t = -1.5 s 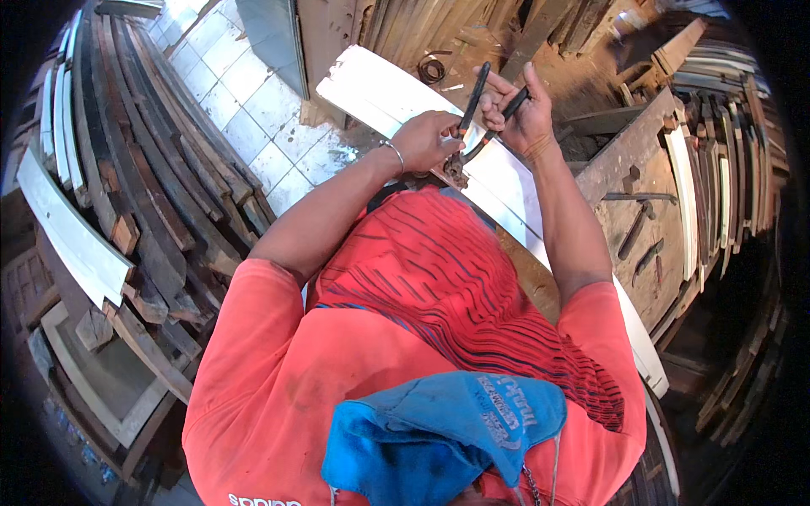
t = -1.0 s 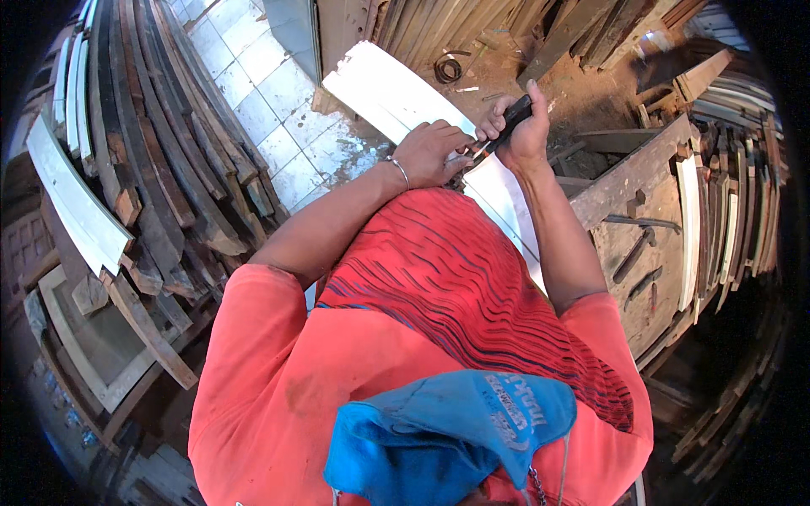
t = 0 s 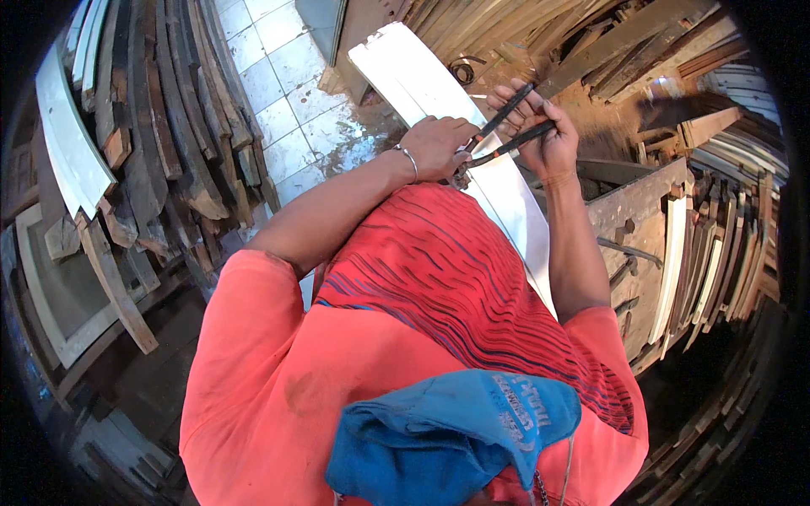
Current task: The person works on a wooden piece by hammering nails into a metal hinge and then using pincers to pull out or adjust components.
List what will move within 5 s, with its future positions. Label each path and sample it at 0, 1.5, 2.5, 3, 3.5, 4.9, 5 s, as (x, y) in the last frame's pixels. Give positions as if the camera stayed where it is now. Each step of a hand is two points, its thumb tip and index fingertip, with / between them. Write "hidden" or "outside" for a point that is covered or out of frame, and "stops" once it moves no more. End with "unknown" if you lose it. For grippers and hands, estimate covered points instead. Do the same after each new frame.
black-handled pincers: (499, 137) (498, 145) (518, 132) (523, 236) (605, 307) (621, 304) (621, 304)
left hand: (467, 157)/(474, 138) (469, 160)/(476, 145) (481, 142)/(494, 128) (512, 207)/(523, 204) (484, 167)/(475, 177) (513, 229)/(517, 175) (516, 231)/(520, 179)
right hand: (549, 100)/(512, 82) (560, 118)/(526, 96) (595, 106)/(565, 106) (500, 244)/(516, 221) (594, 300)/(598, 298) (602, 276)/(601, 283) (607, 277)/(603, 282)

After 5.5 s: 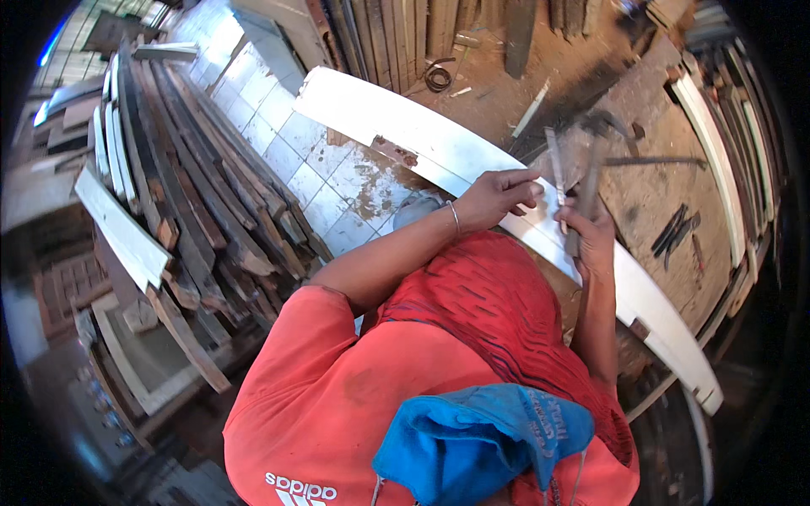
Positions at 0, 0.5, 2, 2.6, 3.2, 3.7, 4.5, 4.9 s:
claw hammer with wooden handle: (590, 180) (473, 161) (423, 188) (458, 193) (503, 279) (494, 284) (559, 283) (587, 268)
thin metal punch: (557, 175) (430, 175) (428, 143) (427, 143) (397, 130) (364, 118) (360, 103) (381, 183)
left hand: (535, 190)/(537, 179) (427, 159)/(436, 155) (419, 152)/(431, 151) (422, 156)/(428, 156) (413, 141)/(406, 150) (394, 109)/(382, 142) (394, 65)/(388, 119) (400, 179)/(397, 167)
right hand: (564, 210)/(569, 197) (450, 203)/(466, 189) (417, 221)/(439, 217) (437, 221)/(435, 237) (478, 290)/(471, 298) (476, 290)/(467, 299) (538, 290)/(532, 304) (568, 274)/(561, 280)

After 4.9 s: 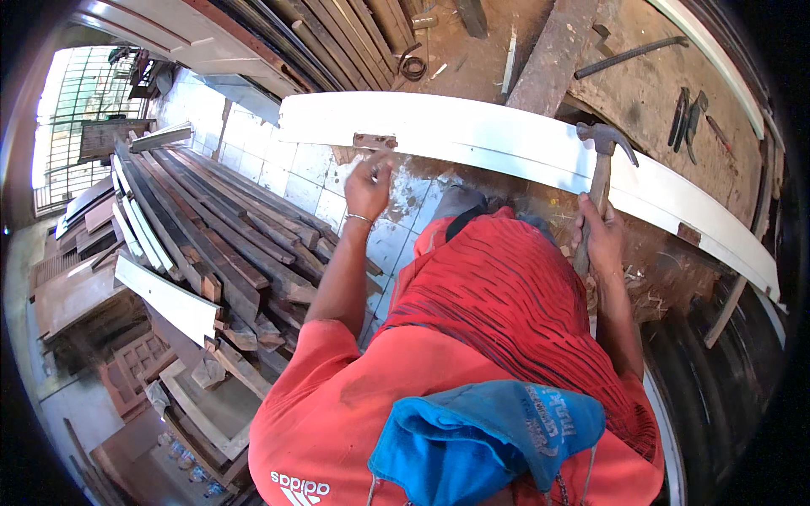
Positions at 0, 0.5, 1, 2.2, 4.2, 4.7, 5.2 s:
black-handled pincers: (680, 119) (680, 119) (680, 119) (629, 56) (356, 91) (357, 89) (352, 94)
claw hammer with wooden handle: (600, 181) (636, 129) (651, 93) (655, 87) stops
thin metal punch: (375, 175) (390, 177) (434, 111) hidden hidden hidden hidden
left hand: (391, 164)/(385, 155) (407, 167)/(406, 156) (460, 94)/(464, 101) (451, 91)/(457, 97) (385, 128)/(378, 113) stops
right hand: (583, 194)/(581, 204) (625, 143)/(637, 135) (654, 109)/(672, 109) (651, 62)/(646, 56) (355, 33)/(353, 61) (357, 39)/(346, 55) (368, 41)/(352, 55)

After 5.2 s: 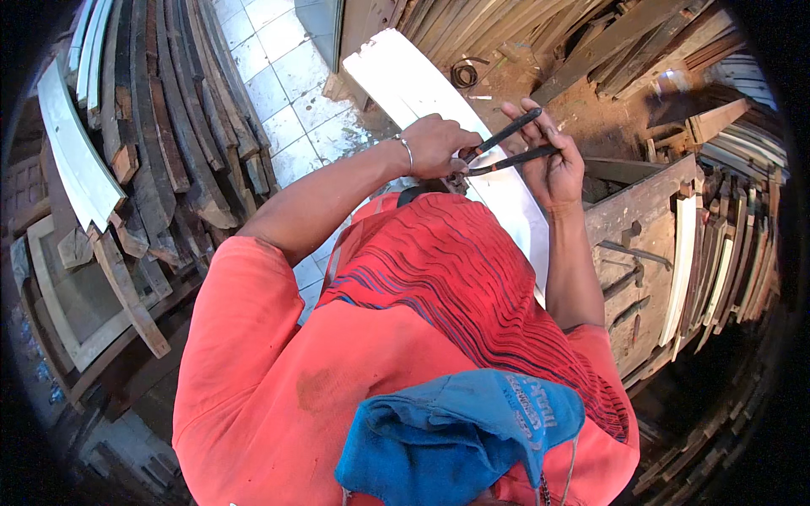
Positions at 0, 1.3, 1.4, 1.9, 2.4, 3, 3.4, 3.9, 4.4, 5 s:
black-handled pincers: (501, 147) (505, 145) (500, 142) (497, 135) (491, 147) (448, 147) (455, 149) (477, 184) (507, 148) (499, 151)
left hand: (464, 171)/(469, 155) (468, 171)/(474, 153) (466, 171)/(474, 150) (468, 164)/(472, 142) (461, 172)/(465, 153) (452, 172)/(442, 150) (451, 154)/(452, 141) (465, 178)/(466, 171) (473, 171)/(482, 151) (465, 177)/(473, 154)
right hand: (558, 123)/(524, 100) (557, 108)/(528, 112) (552, 99)/(525, 115) (539, 91)/(509, 88) (540, 106)/(502, 95) (426, 87)/(438, 128) (458, 88)/(453, 100) (512, 176)/(495, 163) (564, 109)/(543, 107) (553, 106)/(521, 123)

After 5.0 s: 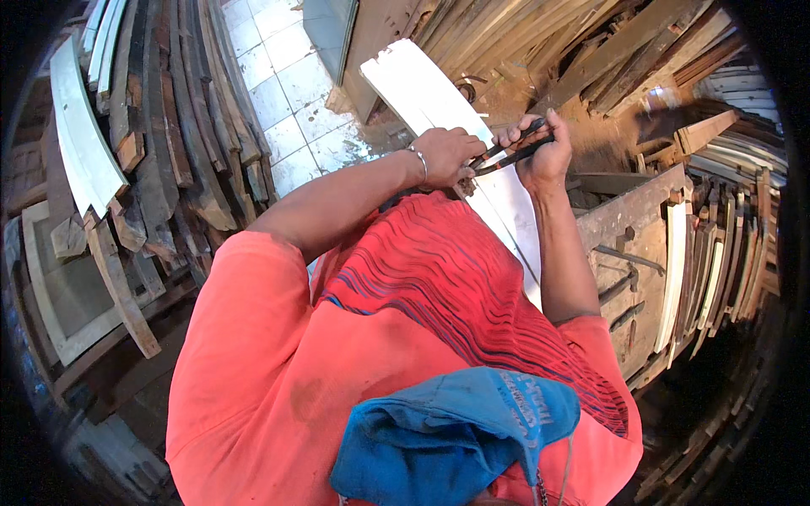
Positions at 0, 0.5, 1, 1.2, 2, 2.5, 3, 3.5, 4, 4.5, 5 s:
black-handled pincers: (506, 152) (465, 124) (510, 144) (510, 149) (484, 131) (513, 153) (509, 149) (498, 144) (447, 127) (491, 244) (594, 312)
left hand: (471, 179)/(479, 158) (457, 165)/(459, 142) (475, 172)/(481, 150) (473, 175)/(479, 154) (467, 171)/(467, 150) (471, 171)/(483, 159) (471, 171)/(477, 156) (470, 171)/(477, 155) (432, 164)/(431, 149) (480, 218)/(490, 213) (481, 229)/(481, 226)
right hand: (554, 111)/(526, 126) (465, 59)/(463, 79) (556, 115)/(538, 110) (557, 114)/(529, 103) (496, 68)/(490, 84) (556, 126)/(534, 112) (558, 122)/(533, 109) (534, 90)/(519, 106) (463, 88)/(454, 102) (482, 258)/(493, 237) (592, 306)/(596, 303)

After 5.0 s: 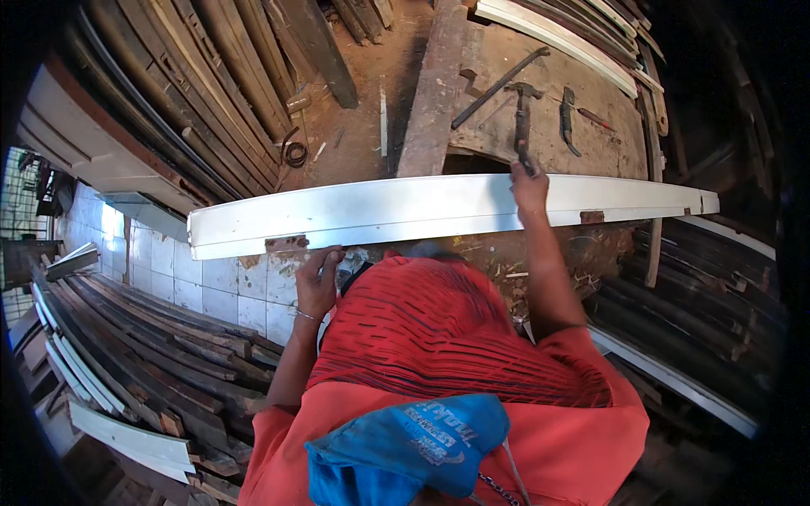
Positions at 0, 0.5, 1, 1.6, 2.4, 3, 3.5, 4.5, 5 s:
black-handled pincers: (525, 162) (550, 138) stops
claw hammer with wooden handle: (523, 115) (523, 115) (523, 115) (523, 113) (475, 165) (326, 231) (278, 192) (343, 159) (413, 218)
thin metal punch: hidden hidden (475, 152) (292, 256) (259, 253) (275, 222) (277, 227) (297, 213) (309, 212)
left hand: (336, 252)/(339, 247) (371, 255)/(376, 262) (428, 210)/(432, 186) (299, 244)/(287, 237) (255, 246)/(253, 242) (282, 232)/(281, 225) (284, 233)/(285, 226) (291, 198)/(306, 210) (306, 198)/(316, 205)
right hand: (514, 163)/(518, 154) (498, 123)/(506, 125) (481, 152)/(477, 160) (510, 128)/(522, 113) (467, 189)/(469, 189) (335, 275)/(346, 261) (279, 263)/(294, 233) (346, 173)/(346, 183) (409, 238)/(416, 243)

